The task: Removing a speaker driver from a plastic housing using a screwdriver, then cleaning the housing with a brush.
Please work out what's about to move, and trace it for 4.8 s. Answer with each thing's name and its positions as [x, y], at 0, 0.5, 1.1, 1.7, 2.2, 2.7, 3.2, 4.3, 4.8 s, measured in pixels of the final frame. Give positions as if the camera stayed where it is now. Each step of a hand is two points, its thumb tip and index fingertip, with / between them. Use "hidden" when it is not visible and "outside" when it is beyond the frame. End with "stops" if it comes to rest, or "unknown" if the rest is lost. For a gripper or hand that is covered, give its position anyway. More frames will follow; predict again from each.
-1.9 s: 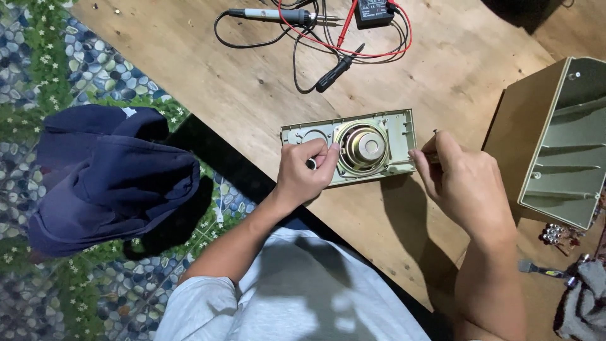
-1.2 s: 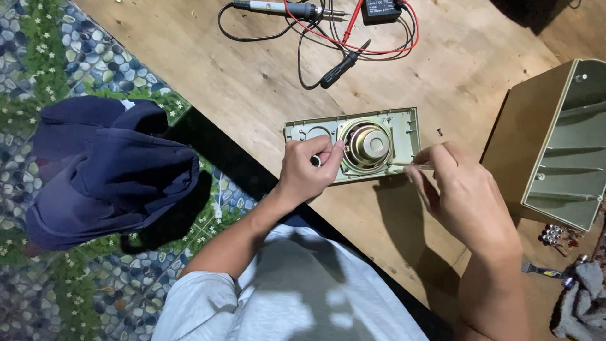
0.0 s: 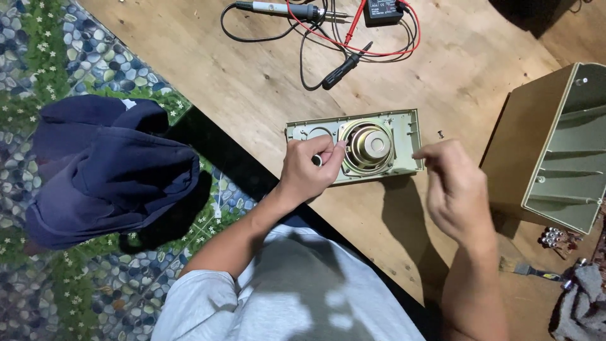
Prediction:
olive plastic speaker front panel: [353, 150] [353, 148] [355, 150] [356, 149] [351, 134] stops
brass-colored speaker driver: [368, 147] [368, 146] [370, 147] [370, 146] [364, 129] stops
small thin screwdriver: hidden hidden hidden hidden [499, 178] [412, 164] [391, 164] stops
small dark screw: [391, 165] [388, 165] [440, 135] [435, 134] stops
small dark screw: [347, 171] [347, 171] [347, 171] [347, 171] [350, 158] stops
left hand: [341, 144]/[318, 164] [339, 143]/[321, 166] [341, 143]/[319, 165] [342, 144]/[320, 165] [339, 141]/[321, 162] [353, 160]/[336, 170] [342, 150]/[329, 166] stops
right hand: [442, 166]/[418, 158] [389, 167]/[391, 165] [450, 136]/[443, 135] [492, 146]/[488, 129] [504, 176]/[495, 151] [415, 153]/[409, 144] [385, 159]/[390, 148] [386, 154]/[390, 151] [389, 154]/[394, 151]

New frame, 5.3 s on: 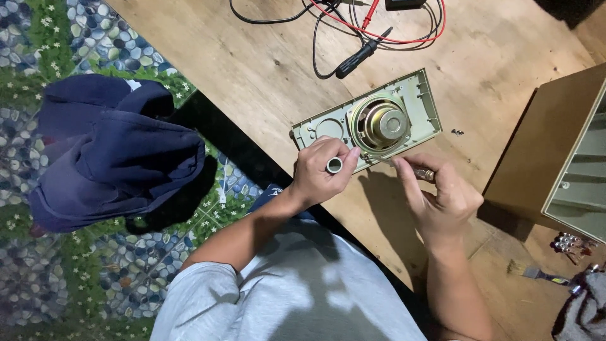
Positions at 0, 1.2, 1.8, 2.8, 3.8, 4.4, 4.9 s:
small thin screwdriver: [409, 170] [395, 168] [389, 167] [384, 167] [392, 165] [386, 166] [395, 163]
right hand: [400, 156]/[409, 158] [394, 158]/[404, 171] [382, 159]/[395, 166] [385, 164]/[384, 169] [391, 165]/[395, 170] [391, 168]/[391, 177] [400, 162]/[412, 162]

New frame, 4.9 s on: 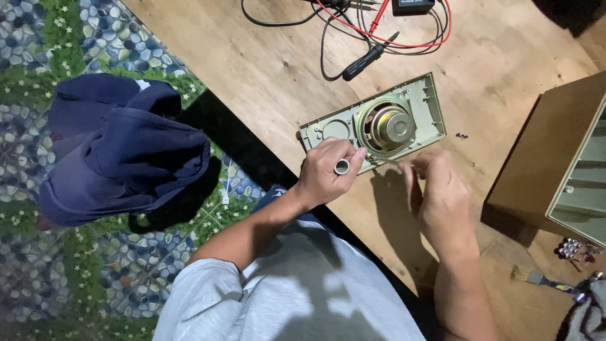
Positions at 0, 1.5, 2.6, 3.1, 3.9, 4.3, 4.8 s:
olive plastic speaker front panel: [372, 130] [374, 131] [375, 130] [378, 132] [385, 141] stops
brass-colored speaker driver: [387, 127] [389, 128] [389, 128] [394, 127] [401, 134] stops
right hand: [405, 164]/[417, 163] [392, 171]/[415, 168] [397, 170]/[406, 168] [393, 173]/[395, 170] [401, 182]/[410, 187] [395, 174]/[404, 180] [393, 167]/[403, 177]

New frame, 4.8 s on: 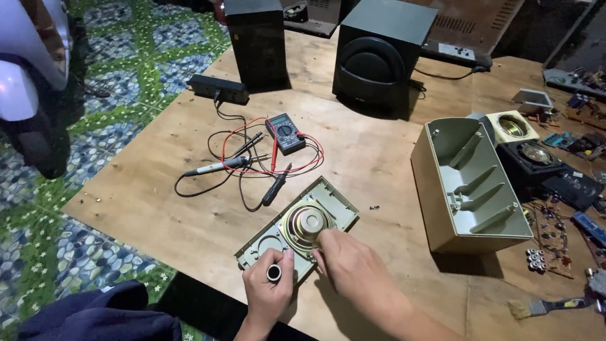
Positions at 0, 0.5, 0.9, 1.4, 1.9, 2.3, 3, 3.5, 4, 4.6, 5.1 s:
right hand: [315, 251]/[329, 256] [318, 252]/[325, 259] [314, 253]/[325, 254] [322, 256]/[328, 262] [324, 263]/[326, 264] [326, 261]/[327, 264] [312, 262]/[318, 251] [323, 262]/[327, 264] stops

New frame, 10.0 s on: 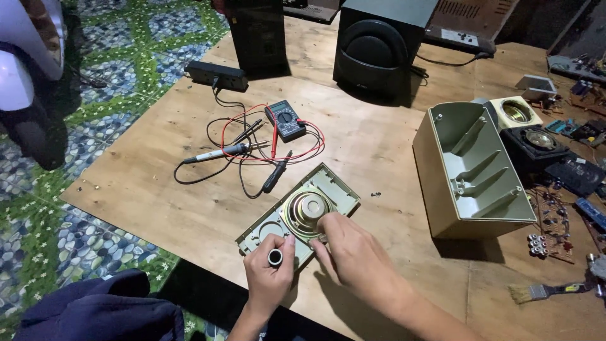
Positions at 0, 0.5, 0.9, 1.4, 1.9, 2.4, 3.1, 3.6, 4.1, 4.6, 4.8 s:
olive plastic speaker front panel: [297, 220] [298, 220] [297, 220] [294, 219] [294, 217] [296, 217] [296, 217] [296, 217] [297, 217] [286, 198] [285, 182]
brass-colored speaker driver: [310, 210] [310, 211] [309, 210] [305, 210] [302, 208] [305, 208] [306, 209] [306, 209] [307, 208] [336, 186] [358, 175]
small thin screwdriver: hidden hidden hidden [351, 230] [383, 261] hidden hidden hidden [379, 230] hidden hidden
small dark screw: hidden hidden hidden [308, 240] [307, 239] [307, 237] [386, 193] [381, 193] [375, 194] hidden hidden
left hand: [291, 238]/[285, 257] [291, 238]/[285, 257] [290, 238]/[284, 257] [288, 235]/[284, 255] [287, 232]/[283, 252] [287, 232]/[284, 252] [287, 232]/[283, 254] [288, 233]/[284, 255] [289, 231]/[285, 253] [273, 211]/[273, 231] [270, 192]/[268, 210]
right hand: [313, 242]/[323, 236] [313, 241]/[323, 239] [319, 243]/[323, 240] [348, 219]/[349, 206] [309, 248]/[317, 244] [308, 244]/[313, 239] [392, 196]/[391, 194] [375, 193]/[378, 184] [305, 218]/[316, 196] [339, 189]/[353, 171] [361, 181]/[377, 160]

